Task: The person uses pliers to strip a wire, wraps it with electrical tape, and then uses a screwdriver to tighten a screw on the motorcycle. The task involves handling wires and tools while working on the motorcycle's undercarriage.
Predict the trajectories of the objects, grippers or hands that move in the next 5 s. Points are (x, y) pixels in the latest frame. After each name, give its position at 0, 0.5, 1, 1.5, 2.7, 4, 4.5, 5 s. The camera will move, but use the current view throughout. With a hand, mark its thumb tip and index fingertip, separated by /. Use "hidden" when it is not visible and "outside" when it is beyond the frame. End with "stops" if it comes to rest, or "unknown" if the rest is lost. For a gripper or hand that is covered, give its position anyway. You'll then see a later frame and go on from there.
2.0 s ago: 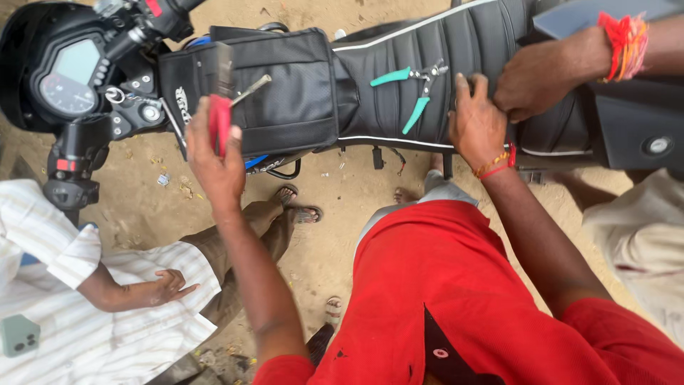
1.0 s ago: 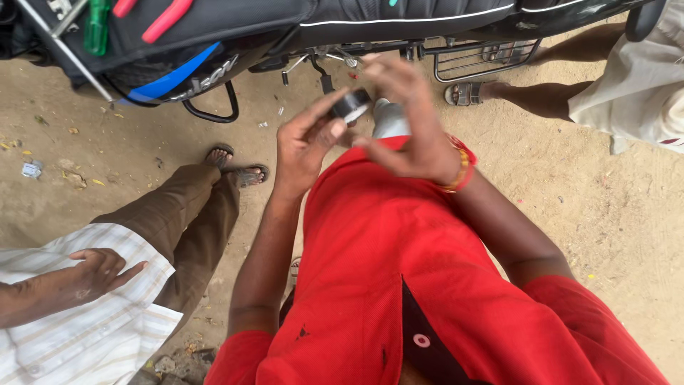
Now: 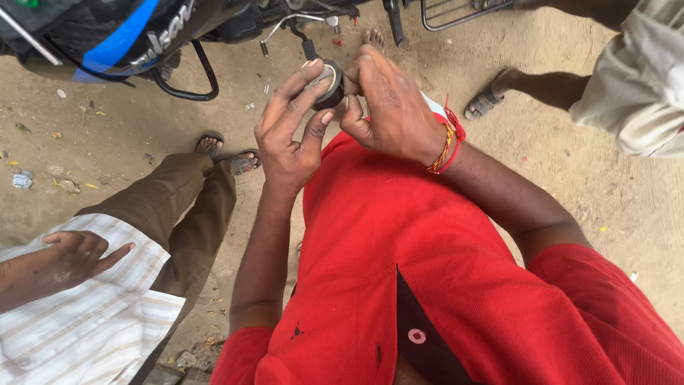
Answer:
roll of black electrical tape: (327, 84) (345, 97) (354, 101) (351, 114) (430, 123) (365, 86) (357, 80) (363, 101)
left hand: (330, 110)/(324, 80) (332, 108)/(324, 81) (320, 93)/(329, 84) (328, 108)/(331, 104) unknown
right hand: (348, 101)/(356, 84) (355, 118)/(355, 86) (362, 125)/(361, 95) (330, 119)/(342, 106) (422, 121)/(422, 120) (360, 86)/(357, 84) (347, 82)/(348, 79) (364, 79)/(355, 88)

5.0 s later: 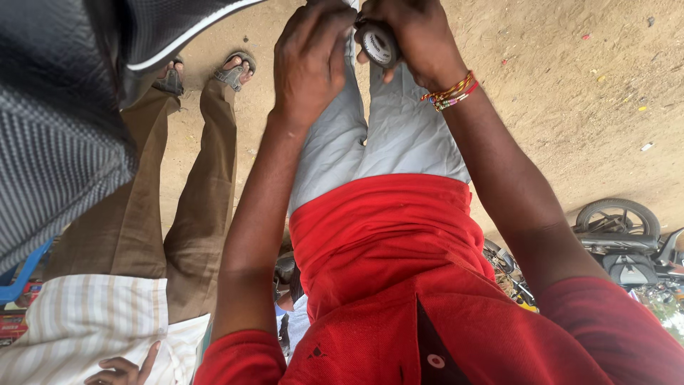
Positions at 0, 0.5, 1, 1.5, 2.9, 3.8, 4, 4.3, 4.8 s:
roll of black electrical tape: (377, 44) (345, 4) (361, 20) (343, 30) (344, 36) (347, 29) (347, 20) stops
black motorcycle wire: hidden hidden (346, 11) (323, 28) (333, 19) (335, 15) (333, 22) (329, 13) (321, 12)
left hand: (342, 29)/(346, 14) (334, 12)/(329, 25) (343, 16)/(333, 13) (333, 39)/(323, 28) (322, 31)/(322, 24) (322, 22)/(318, 5) (321, 24)/(323, 9) (321, 21)/(323, 15) (315, 23)/(315, 10)
right hand: (378, 3)/(364, 16) (365, 21)/(368, 10) (376, 26)/(377, 35) (360, 25)/(370, 25) (353, 52)/(360, 57) (341, 50)/(347, 33) (341, 50)/(345, 30) (345, 58)/(350, 36) (348, 58)/(350, 36)

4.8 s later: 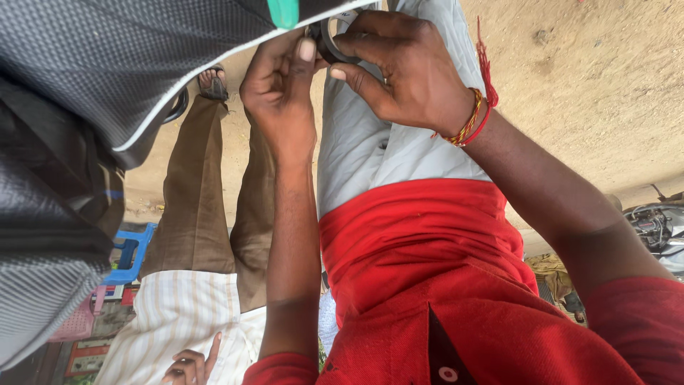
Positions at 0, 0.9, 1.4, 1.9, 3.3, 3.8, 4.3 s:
roll of black electrical tape: (337, 40) (330, 36) (326, 34) hidden (360, 25) hidden hidden
black motorcycle wire: (312, 32) (317, 49) (315, 31) hidden hidden hidden hidden
left hand: (308, 45)/(306, 31) (331, 62)/(267, 20) (301, 47)/(297, 33) (298, 47)/(295, 33) (318, 59)/(312, 36) (308, 47)/(313, 28) (302, 51)/(305, 33)

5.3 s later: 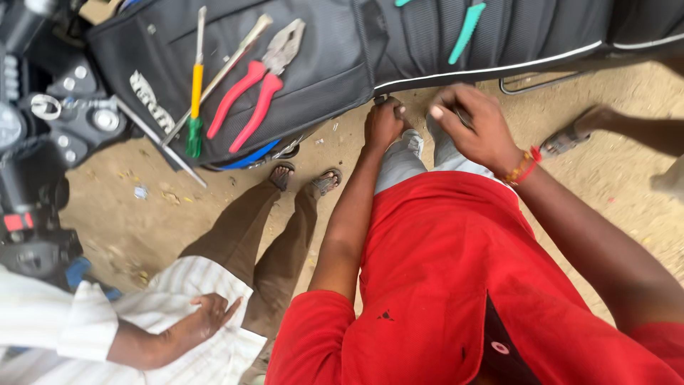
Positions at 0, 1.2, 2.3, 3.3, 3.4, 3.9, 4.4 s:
roll of black electrical tape: (460, 113) (314, 14) stops
yellow and green screwdriver: (197, 91) (197, 91) (197, 91) (197, 91) (197, 91) (191, 80) (170, 83)
short thin piece of wire: hidden hidden (273, 136) (355, 148) (353, 148) hidden hidden
left hand: (405, 107)/(402, 103) (219, 52)/(233, 39) (262, 142)/(258, 129) (357, 169)/(367, 154) (363, 169)/(373, 155) (193, 127)/(167, 104) (184, 127)/(163, 109)
right hand: (431, 111)/(443, 108) (466, 80)/(474, 62) outside (388, 185)/(370, 168) (386, 180)/(369, 163) (442, 152)/(434, 139) (437, 159)/(436, 149)

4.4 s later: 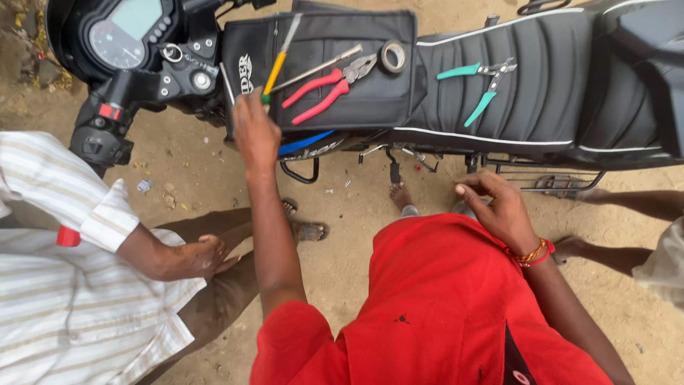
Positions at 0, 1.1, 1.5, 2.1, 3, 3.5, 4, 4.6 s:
yellow and green screwdriver: (275, 72) (470, 236) (457, 250) (399, 233) (226, 229) (250, 235) (190, 228) (438, 256)
short thin piece of wire: hidden (496, 222) (481, 249) hidden hidden hidden (432, 184) hidden
left hand: (264, 109)/(258, 89) (492, 232)/(489, 226) (483, 253)/(482, 250) (423, 237)/(423, 234) (254, 224)/(258, 227) (260, 250)/(246, 251) (224, 233)/(212, 238) (437, 274)/(434, 273)
right hand: (461, 190)/(461, 184) (503, 222)/(493, 215) (495, 253)/(486, 238) (504, 245)/(509, 235) (422, 161)/(418, 160) (426, 166)/(420, 168) (428, 176)/(420, 172) (432, 180)/(424, 175)

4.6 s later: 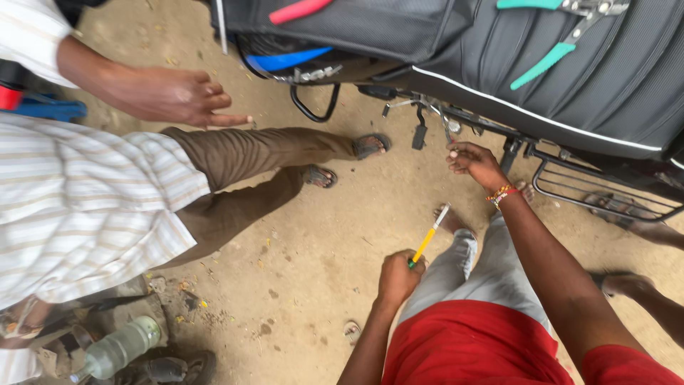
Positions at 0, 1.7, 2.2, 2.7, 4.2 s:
yellow and green screwdriver: (425, 242) (433, 183) (432, 167) (450, 160) hidden
left hand: (419, 261)/(417, 259) (450, 195)/(448, 189) (447, 167)/(445, 168) (464, 151)/(460, 163) (485, 125)/(487, 140)

